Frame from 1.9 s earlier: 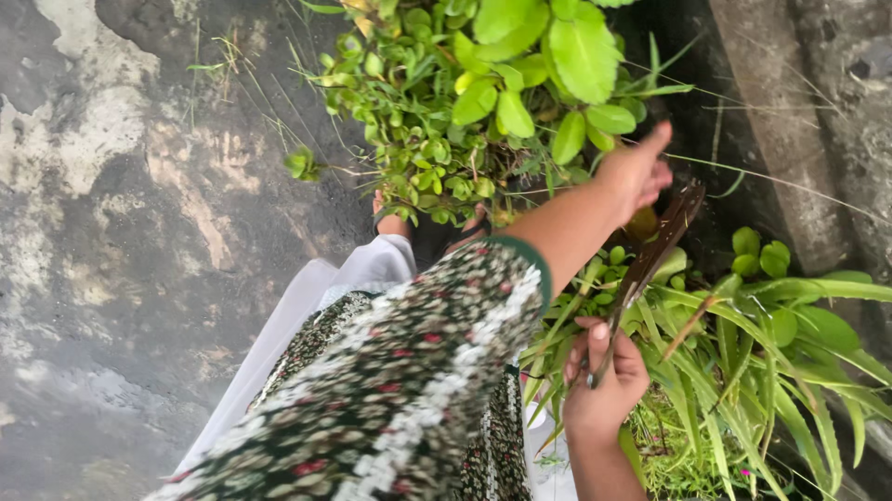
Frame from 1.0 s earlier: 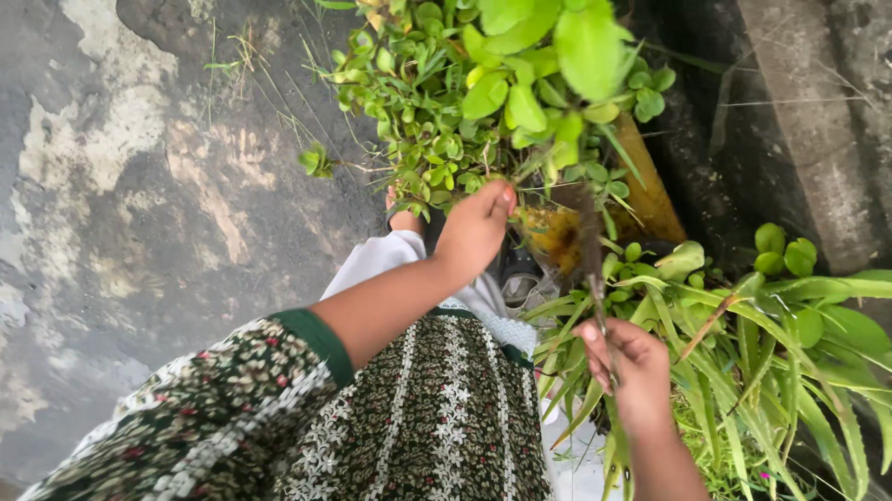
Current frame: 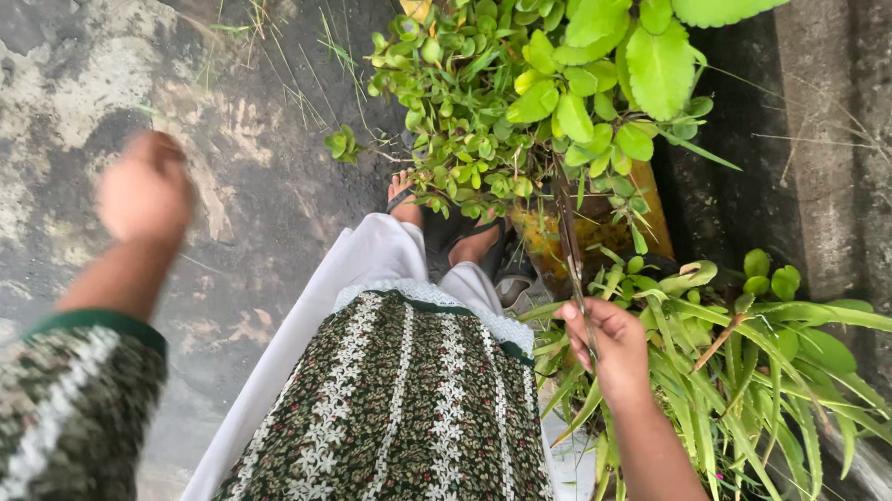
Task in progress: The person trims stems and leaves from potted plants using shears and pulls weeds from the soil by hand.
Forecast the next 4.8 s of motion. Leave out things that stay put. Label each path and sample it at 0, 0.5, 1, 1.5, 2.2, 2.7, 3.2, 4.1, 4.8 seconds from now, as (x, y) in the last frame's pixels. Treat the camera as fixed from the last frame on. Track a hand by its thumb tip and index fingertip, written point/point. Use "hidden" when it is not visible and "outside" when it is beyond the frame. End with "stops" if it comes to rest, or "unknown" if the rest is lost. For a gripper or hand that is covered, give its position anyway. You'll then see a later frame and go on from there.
rusty metal shears: (573, 260) (580, 267) (651, 268) (695, 267) (674, 240) (650, 175) (650, 168) (635, 153) (631, 247)
left hand: (162, 157)/(172, 151) (292, 31)/outside (613, 137)/(630, 108) (650, 109)/(686, 46) (622, 106)/(626, 64) (627, 112)/(645, 84) (612, 95)/(596, 100) (619, 85)/(613, 95) (311, 74)/(283, 77)
right hand: (568, 311)/(559, 317) (571, 313)/(562, 314) (619, 317)/(613, 314) (660, 314)/(651, 314) (641, 292)/(660, 299) (624, 225)/(665, 233) (630, 221)/(665, 225) (625, 202)/(643, 194) (607, 293)/(628, 292)

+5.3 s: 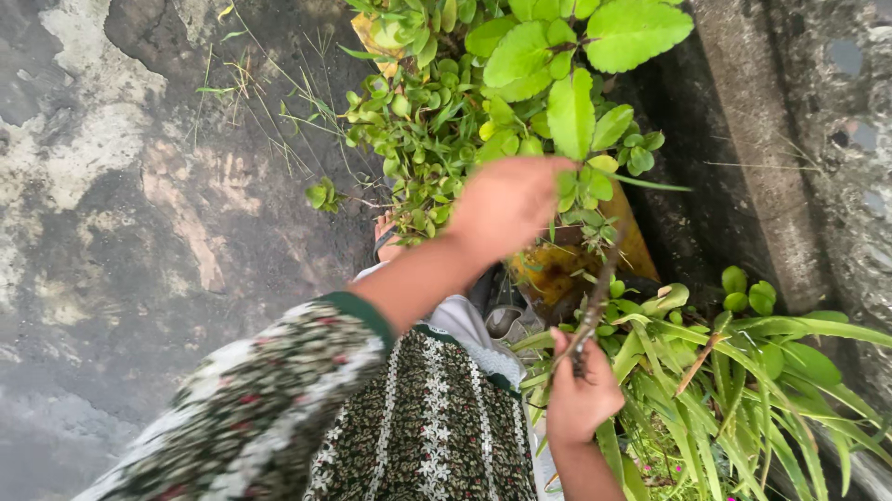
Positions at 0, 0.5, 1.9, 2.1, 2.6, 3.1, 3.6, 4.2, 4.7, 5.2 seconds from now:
rusty metal shears: (596, 303) (621, 302) (585, 267) (596, 266) (612, 279) (614, 281) (572, 275) (523, 208) (528, 253) (499, 291)
left hand: (544, 194)/(561, 171) (556, 172)/(558, 168) (544, 178)/(525, 145) (516, 180)/(518, 151) (502, 177)/(513, 163) (502, 165)/(496, 153) (484, 160)/(492, 163) (488, 156)/(494, 159) (466, 180)/(470, 175) (252, 171)/(230, 128)
right hand: (564, 338)/(571, 325) (580, 335)/(586, 334) (561, 315)/(578, 321) (570, 314)/(579, 315) (584, 315)/(592, 322) (585, 320)/(591, 326) (556, 328)/(561, 326) (523, 228)/(518, 251) (524, 285)/(519, 294) (498, 336)/(497, 334)

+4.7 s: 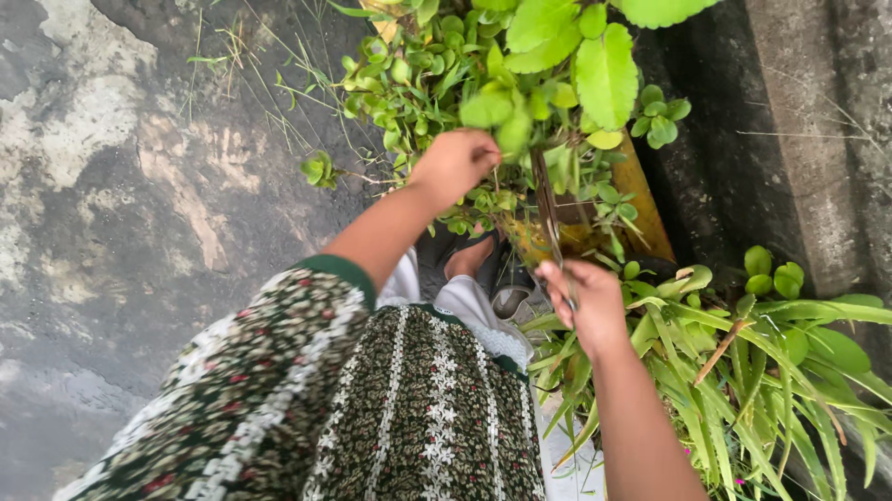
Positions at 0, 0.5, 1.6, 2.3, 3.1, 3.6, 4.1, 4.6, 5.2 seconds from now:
rusty metal shears: (552, 237) (519, 273) (497, 215) (436, 142) (422, 144) (495, 176) (498, 174) (464, 146) (436, 123)
left hand: (492, 161)/(496, 157) (277, 139)/(259, 91) (426, 100)/(418, 96) (349, 91)/(341, 91) (301, 77)/(294, 73) (420, 82)/(408, 46) (436, 39)/(439, 35) (412, 99)/(411, 99) (392, 120)/(392, 124)
right hand: (547, 268)/(541, 277) (516, 316)/(514, 315) (483, 268)/(514, 268) (439, 195)/(472, 193) (442, 191)/(465, 187) (482, 234)/(501, 235) (509, 210)/(507, 237) (479, 174)/(485, 202) (451, 169)/(464, 185)

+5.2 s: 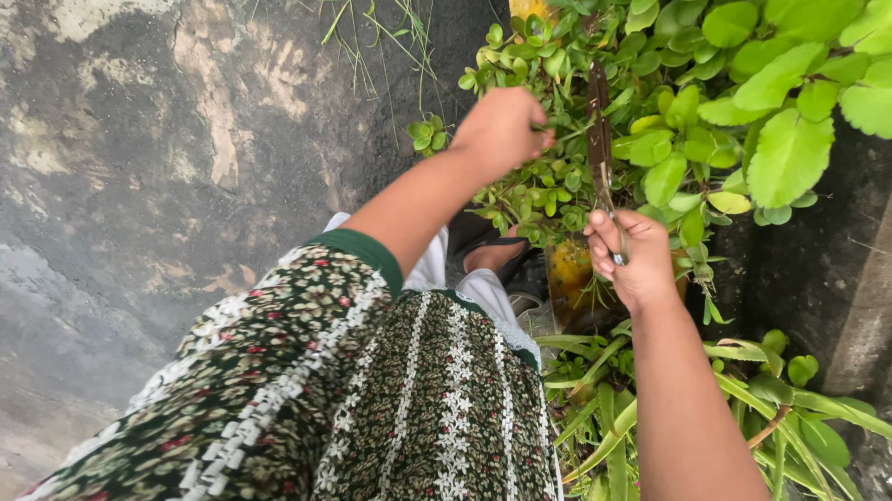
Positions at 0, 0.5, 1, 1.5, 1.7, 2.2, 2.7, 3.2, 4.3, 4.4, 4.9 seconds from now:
rusty metal shears: (601, 167) (584, 219) (639, 228) (625, 204) (624, 191) (615, 198) (607, 212) (609, 225) (605, 204) (605, 192) (597, 186)
left hand: (547, 137)/(541, 138) (513, 11)/outside (646, 121)/(648, 105) (606, 115)/(604, 111) (605, 116)/(598, 111) (575, 105)/(573, 100) outside (499, 45)/(486, 38) (581, 105)/(567, 99) (580, 111)/(567, 105) (580, 82)/(578, 81)
right hand: (592, 213)/(591, 232) (572, 268)/(570, 279) (630, 266)/(607, 280) (627, 239)/(605, 260) (624, 225)/(607, 248) (602, 251)/(600, 260) (594, 263)/(591, 272) (595, 283)/(590, 287) (640, 236)/(596, 259) (641, 213)/(594, 239) (606, 224)/(583, 247)

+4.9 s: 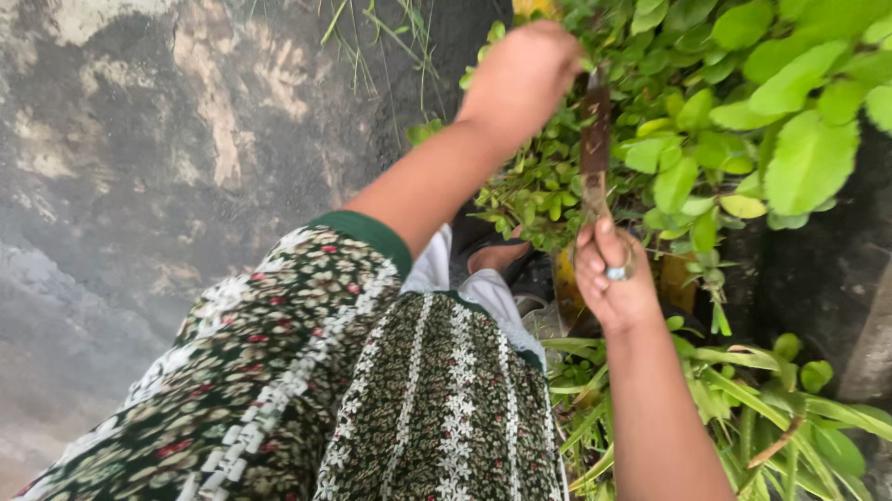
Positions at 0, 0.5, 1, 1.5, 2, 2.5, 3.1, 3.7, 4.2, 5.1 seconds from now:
rusty metal shears: (595, 178) (556, 220) (582, 231) (576, 267) (560, 281) (579, 325) (606, 349) (576, 289) (586, 285) (579, 372)
left hand: (570, 69)/(567, 68) outside (526, 107)/(519, 87) (534, 157)/(516, 146) (513, 164)/(480, 151) (554, 200)/(527, 194) (561, 226)/(542, 220) (539, 231)/(531, 234) (526, 254)/(528, 245) (445, 45)/outside
right hand: (607, 218)/(585, 243) (564, 266)/(554, 287) (588, 278)/(577, 297) (578, 304)/(567, 324) (562, 317)/(553, 336) (574, 364)/(559, 374) (601, 385)/(587, 393) (581, 308)/(573, 324) (581, 300)/(581, 312) (562, 364)/(563, 376)

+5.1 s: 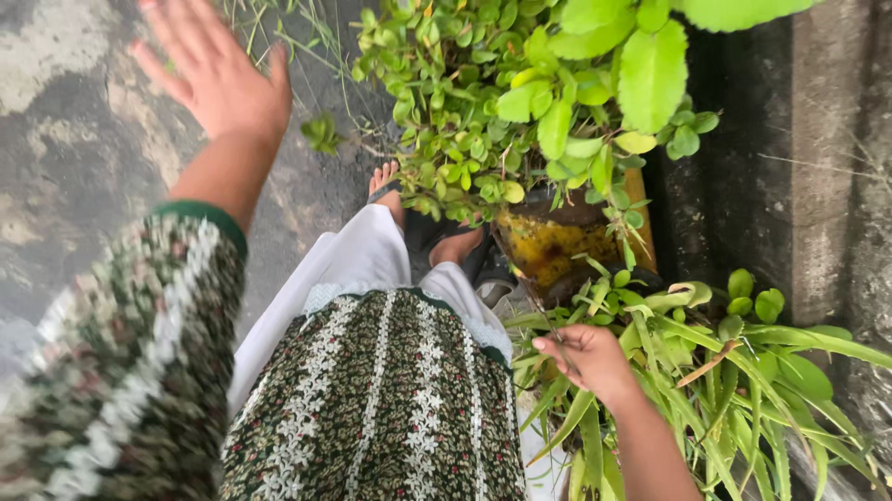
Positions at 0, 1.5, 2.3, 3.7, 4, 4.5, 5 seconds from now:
rusty metal shears: (560, 345) (573, 299) (595, 290) (576, 248) (578, 249) (560, 299) (530, 304)
thin green weed stem: hidden (631, 235) (590, 229) (586, 231) (585, 236) (564, 290) (365, 95)
left hand: (290, 80)/outside (506, 197)/(499, 198) (569, 225)/(560, 225) (568, 243)/(559, 239) (564, 260)/(554, 255) (556, 376)/(545, 366) (359, 187)/(359, 189)
right hand: (538, 342)/(545, 354) (567, 326)/(564, 341) (589, 326)/(583, 337) (563, 259)/(572, 261) (560, 281)/(575, 273) (542, 358)/(553, 357) (504, 355)/(535, 344)

